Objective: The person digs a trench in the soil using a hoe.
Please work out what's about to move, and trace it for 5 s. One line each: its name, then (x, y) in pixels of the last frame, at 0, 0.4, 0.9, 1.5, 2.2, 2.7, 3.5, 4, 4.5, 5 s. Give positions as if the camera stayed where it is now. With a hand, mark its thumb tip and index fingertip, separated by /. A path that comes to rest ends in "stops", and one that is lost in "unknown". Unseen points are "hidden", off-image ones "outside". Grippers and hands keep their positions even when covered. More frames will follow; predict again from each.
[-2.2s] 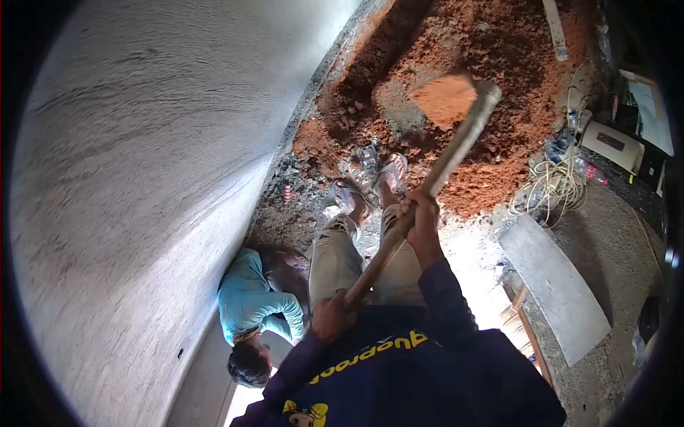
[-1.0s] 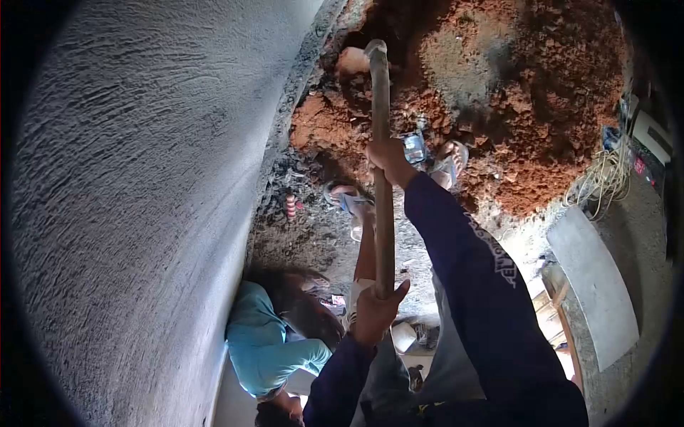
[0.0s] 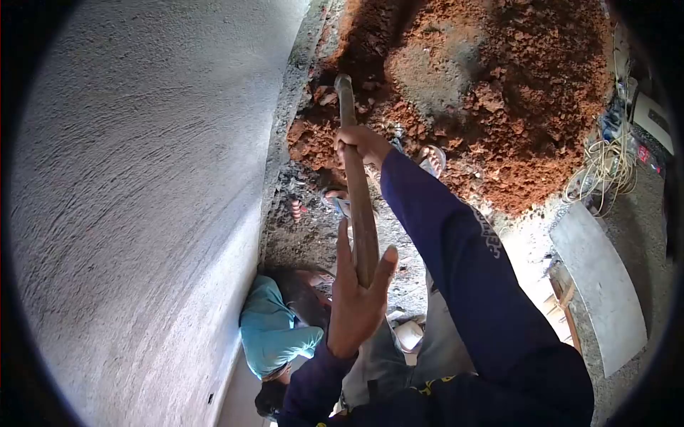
hoe with wooden handle: (352, 149) (451, 188) (499, 271) (517, 219) (344, 135) (332, 143) (374, 139) (512, 270) (539, 279) (431, 88)
left hand: (391, 253)/(351, 228) (540, 388)/(522, 323) (324, 354)/(311, 327) (349, 294)/(345, 287) (350, 238)/(343, 239) (351, 257)/(341, 268) (454, 387)/(433, 298) (347, 417)/(357, 367) (364, 279)/(361, 266) (363, 256)/(357, 245)
right hand: (335, 141)/(340, 142) (418, 143)/(416, 147) (482, 256)/(476, 265) (490, 215)/(494, 225) (351, 112)/(348, 117) (326, 136)/(330, 136) (372, 113)/(377, 116) (516, 224)/(514, 230) (530, 260)/(528, 271) (385, 75)/(391, 82)

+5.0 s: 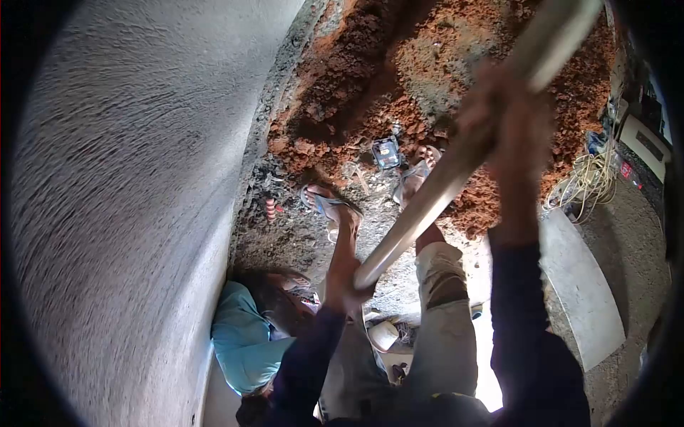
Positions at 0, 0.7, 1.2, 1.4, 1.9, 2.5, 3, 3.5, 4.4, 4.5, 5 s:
hoe with wooden handle: (502, 96) (345, 119) (343, 124) (350, 126) (493, 193) (500, 275) (512, 193) (387, 25) (355, 112) (360, 117) (492, 143)
left hand: (373, 278)/(365, 265) (348, 245)/(330, 230) (367, 276)/(348, 278) (386, 279)/(359, 281) outside/(577, 384) (313, 278)/(315, 261) (357, 380)/(344, 375) (385, 82)/(369, 81) (369, 258)/(346, 265) (386, 253)/(358, 256) (589, 350)/(579, 300)
right hand: (483, 70)/(475, 79) (339, 97)/(340, 104) (330, 119)/(334, 123) (332, 119)/(336, 121) (422, 129)/(422, 138) (510, 266)/(505, 268) (495, 207)/(502, 220) outside (340, 110)/(344, 115) (344, 110)/(348, 114) (417, 101)/(422, 108)

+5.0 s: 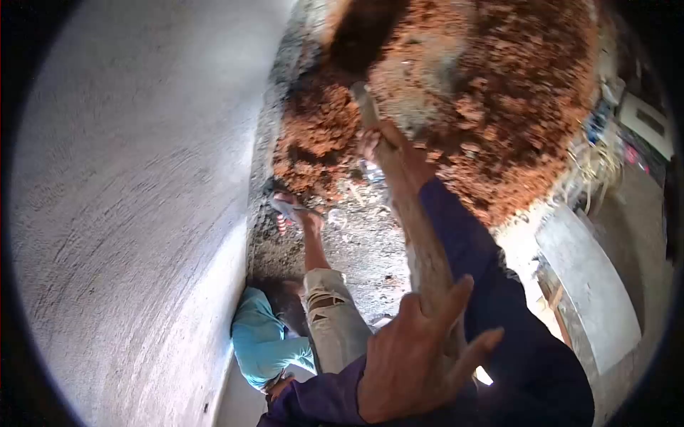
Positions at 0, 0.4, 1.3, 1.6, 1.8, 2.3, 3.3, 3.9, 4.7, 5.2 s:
hoe with wooden handle: (387, 155) (512, 267) (396, 170) (361, 65) (338, 68) (324, 124) (391, 157) (474, 282) (388, 132) (346, 65)
left hand: (479, 337)/(451, 279) outside (301, 314)/(293, 306) (349, 152)/(340, 140) (336, 121)/(330, 126) (321, 226)/(312, 239) (494, 356)/(472, 303) (320, 321)/(318, 292) (319, 290)/(306, 284) (341, 104)/(335, 110)
right hand: (361, 126)/(364, 132) (483, 231)/(484, 240) (362, 181)/(366, 188) outside/(354, 6) (342, 25)/(342, 28) (320, 127)/(321, 130) (370, 136)/(376, 145) (474, 257)/(471, 259) (352, 144)/(353, 150) (355, 23)/(357, 26)

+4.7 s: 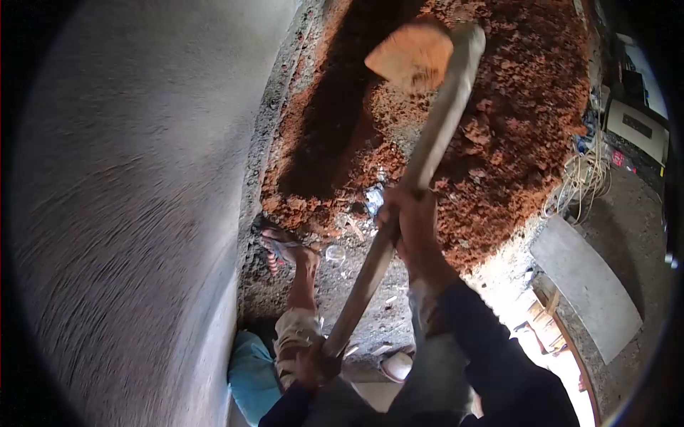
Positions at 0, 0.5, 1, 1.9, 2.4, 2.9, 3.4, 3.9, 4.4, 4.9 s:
hoe with wooden handle: (421, 171) (349, 85) (342, 103) (338, 167) (343, 100) (347, 140) (343, 118) (351, 123) (332, 117) (333, 168)
left hand: (343, 350)/(326, 345) (347, 132)/(338, 138) (342, 195)/(331, 206) (334, 299)/(322, 305) (330, 179)/(320, 188) (327, 253)/(314, 250) (338, 226)/(323, 225) (339, 239)/(323, 239) (336, 219)/(320, 218) (346, 285)/(329, 300)
right hand: (389, 191)/(389, 197) (358, 37)/(360, 41) (338, 91)/(340, 97) (321, 186)/(332, 188) (346, 71)/(348, 77) (333, 144)/(336, 149) (339, 106)/(341, 109) (339, 127)/(343, 129) (330, 111)/(335, 113) (322, 171)/(326, 174)

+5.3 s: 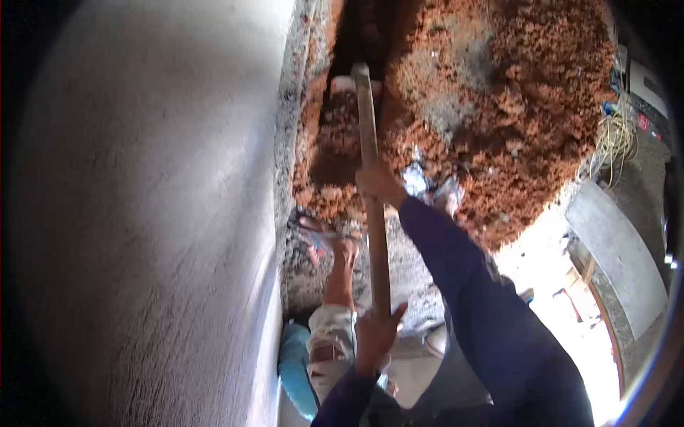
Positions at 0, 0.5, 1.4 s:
hoe with wooden handle: (370, 165) (420, 200) (557, 349)
left hand: (408, 303)/(392, 311) (511, 366)/(455, 326) (383, 400)/(370, 392)
right hand: (359, 173)/(361, 175) (377, 164)/(381, 170) (547, 366)/(544, 360)

